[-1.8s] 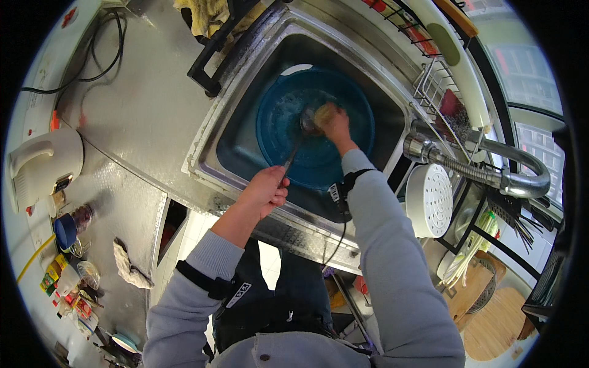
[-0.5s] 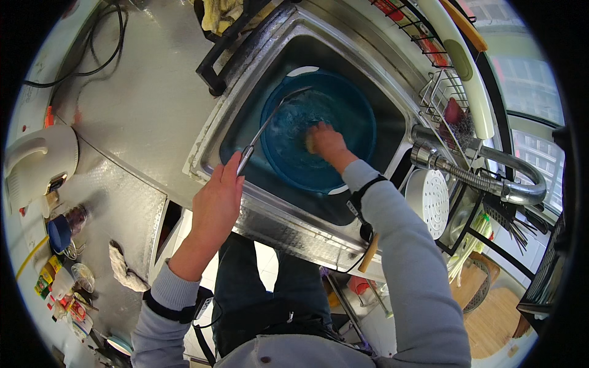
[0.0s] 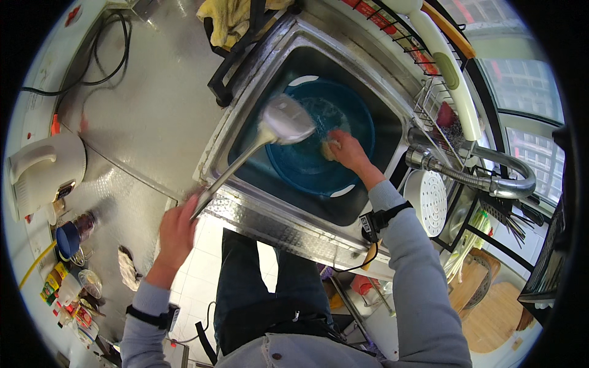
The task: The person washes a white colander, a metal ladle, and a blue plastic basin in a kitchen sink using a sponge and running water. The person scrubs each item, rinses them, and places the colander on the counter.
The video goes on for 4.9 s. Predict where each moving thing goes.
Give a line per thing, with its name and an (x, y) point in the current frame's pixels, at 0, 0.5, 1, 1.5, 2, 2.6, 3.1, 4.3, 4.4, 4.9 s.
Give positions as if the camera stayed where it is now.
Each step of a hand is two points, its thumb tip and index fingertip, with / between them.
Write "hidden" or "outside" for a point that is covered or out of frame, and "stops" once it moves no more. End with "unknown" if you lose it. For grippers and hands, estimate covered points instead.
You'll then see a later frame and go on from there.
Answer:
metal spatula: (245, 157) (261, 171) (269, 159) (247, 183) (127, 187) stops
tan sponge: (329, 147) (329, 151) (334, 129) (332, 134) (327, 141) (324, 143) (282, 118) (293, 178) (289, 180) (315, 111)
left hand: (195, 221)/(193, 197) (201, 219)/(208, 200) (206, 207)/(217, 186) (190, 237)/(190, 217) (133, 246)/(136, 240) (281, 142)/(265, 137) (284, 157)/(265, 132) (286, 161)/(270, 118) (285, 161)/(270, 118) (289, 166)/(267, 133)
right hand: (331, 144)/(330, 133) (330, 152)/(331, 135) (332, 136)/(341, 111) (333, 143)/(338, 123) (355, 130)/(365, 110) (328, 152)/(323, 139) (285, 126)/(280, 115) (296, 189)/(288, 167) (290, 193)/(280, 168) (317, 119)/(318, 103)

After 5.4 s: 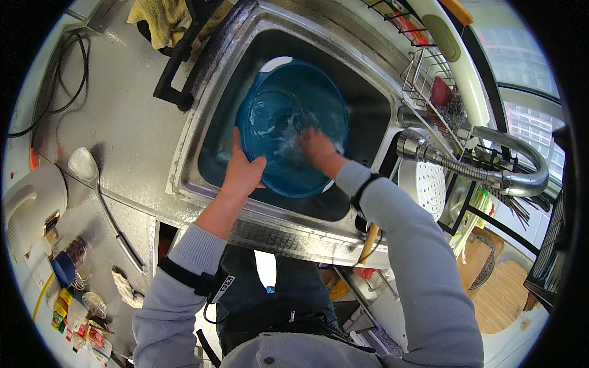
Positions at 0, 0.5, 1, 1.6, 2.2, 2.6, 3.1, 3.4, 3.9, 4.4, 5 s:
tan sponge: (304, 140) (264, 83) (291, 67) (316, 78) (333, 86) (269, 86) (307, 131) (303, 92) (260, 122) (277, 181) (293, 184)
left hand: (261, 160)/(235, 131) (260, 160)/(233, 132) (260, 168)/(233, 136) (265, 166)/(237, 133) (264, 169)/(237, 136) (263, 168)/(235, 134) (260, 170)/(233, 137) (262, 166)/(235, 132) (262, 168)/(236, 134) (258, 158)/(237, 122) (272, 149)/(235, 131)
right hand: (303, 150)/(298, 140) (278, 98)/(268, 81) (294, 73)/(281, 60) (313, 92)/(321, 72) (330, 88)/(342, 73) (279, 104)/(268, 84) (309, 140)/(298, 128) (313, 106)/(301, 102) (261, 131)/(255, 120) (285, 187)/(275, 171) (296, 204)/(293, 180)

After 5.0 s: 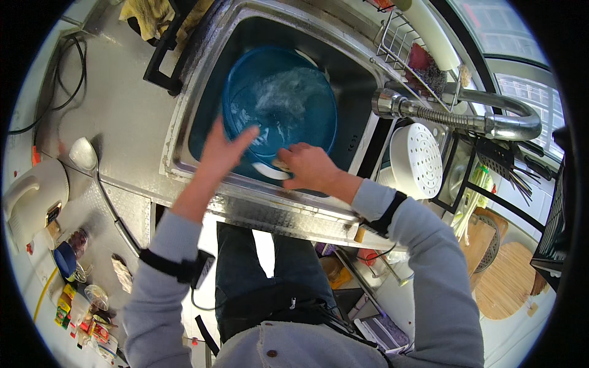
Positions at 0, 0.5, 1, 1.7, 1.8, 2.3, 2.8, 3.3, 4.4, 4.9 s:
tan sponge: (283, 162) (299, 136) (289, 101) (246, 136) (271, 155) (275, 120) (364, 65) (332, 67) (314, 143) (316, 140)
blue plastic basin: (280, 110) (274, 115) (272, 114) (278, 114) (279, 114) (283, 115) (266, 98) (241, 97) (259, 72) (235, 73)
left hand: (258, 126)/(225, 114) (234, 138)/(216, 122) (235, 137)/(217, 122) (238, 135)/(221, 122) (239, 133)/(221, 122) (248, 141)/(234, 122) (222, 152)/(199, 102) (208, 167)/(166, 117) (200, 162)/(188, 102) (177, 179)/(144, 140)
right hand: (288, 182)/(283, 158) (293, 153)/(289, 141) (287, 112)/(280, 97) (253, 142)/(243, 126) (277, 155)/(267, 143) (277, 123)/(271, 107) (361, 68)/(369, 60) (335, 77)/(340, 63) (317, 146)/(310, 129) (316, 143)/(318, 125)

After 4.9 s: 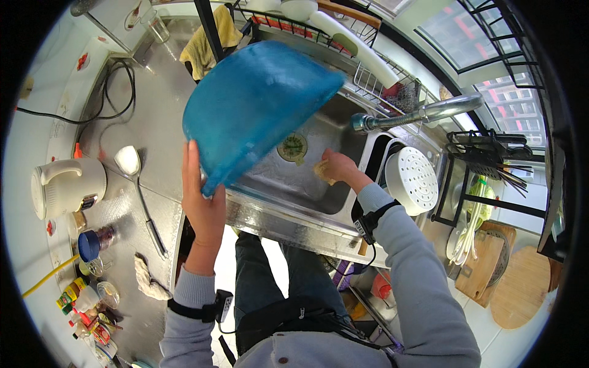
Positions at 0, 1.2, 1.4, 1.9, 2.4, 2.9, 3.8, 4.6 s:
tan sponge: (324, 171) (263, 122) (260, 177) (322, 154) (265, 122) (314, 127) (297, 83) (237, 134)
blue plastic basin: (258, 109) hidden hidden (161, 191) (160, 195) (176, 198) (197, 206) (182, 203)
right hand: (324, 173)/(326, 158) (268, 122)/(266, 119) (260, 172)/(259, 169) (323, 157)/(323, 155) (262, 125)/(261, 120) (319, 133)/(318, 124) (304, 84)/(301, 75) (239, 136)/(237, 131)

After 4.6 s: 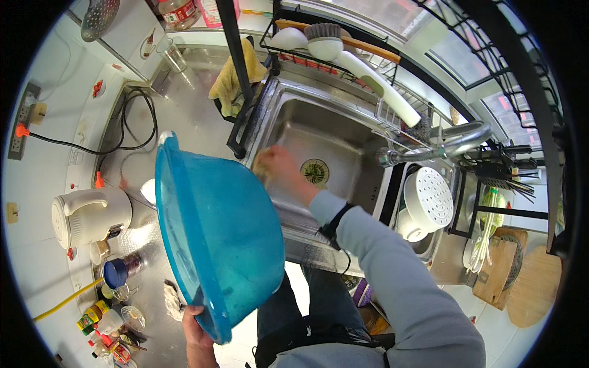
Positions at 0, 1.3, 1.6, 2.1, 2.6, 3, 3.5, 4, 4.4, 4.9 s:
tan sponge: (262, 165) (380, 167) (378, 181) (366, 221) (349, 204) (317, 160) (326, 214) (341, 196) (341, 196) (330, 190)
blue plastic basin: (216, 235) (270, 222) (281, 214) (284, 208) (307, 187) (331, 192) (321, 175) (325, 169) (328, 169) (330, 168)
left hand: (189, 301)/(203, 285) (236, 295)/(239, 273) (245, 289)/(248, 265) (253, 279)/(251, 258) (281, 243)/(265, 217) (294, 234)/(283, 208) (296, 203)/(280, 187) (295, 211)/(279, 189) (301, 213)/(287, 193) (303, 213)/(279, 184)
right hand: (265, 166)/(262, 161) (383, 169)/(380, 163) (381, 181)/(378, 174) (368, 220)/(365, 213) (355, 209)/(350, 197) (314, 163)/(312, 155) (321, 227)/(319, 205) (423, 139)/(427, 135) (428, 136)/(430, 138) (331, 197)/(333, 176)

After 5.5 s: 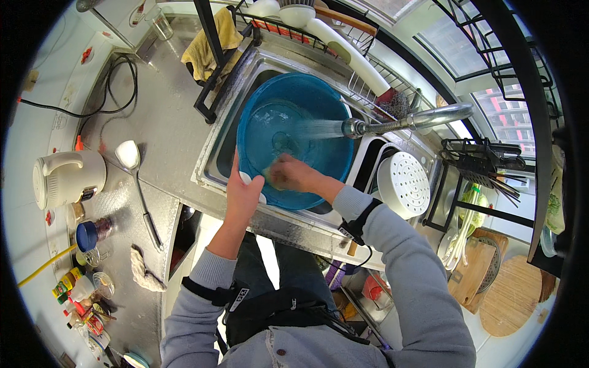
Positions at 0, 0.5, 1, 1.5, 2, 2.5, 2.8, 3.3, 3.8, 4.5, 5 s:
tan sponge: (273, 175) (292, 163) (317, 140) (312, 171) (307, 199) (322, 116) (320, 120) (322, 145) (323, 163) (310, 160) hidden
blue plastic basin: (294, 141) (288, 139) (288, 121) (292, 136) (292, 127) (303, 148) (298, 150) (294, 144) (278, 127) (278, 132) (289, 139)
left hand: (260, 178)/(245, 147) (257, 169)/(240, 130) (268, 155)/(294, 122) (255, 144)/(254, 140) (267, 120)/(263, 115) (287, 133)/(277, 150) (283, 138)/(269, 153) (257, 126)/(252, 142) (236, 121)/(244, 127) (238, 126)/(244, 134) (250, 130)/(254, 137)
right hand: (280, 182)/(272, 172) (292, 164)/(291, 153) (344, 127)/(315, 122) (328, 147)/(315, 147) (309, 192)/(305, 186) (312, 138)/(312, 117) (321, 128)/(316, 114) (343, 122)/(332, 121) (316, 168)/(316, 158) (307, 171)/(307, 150) (327, 135)/(330, 121)

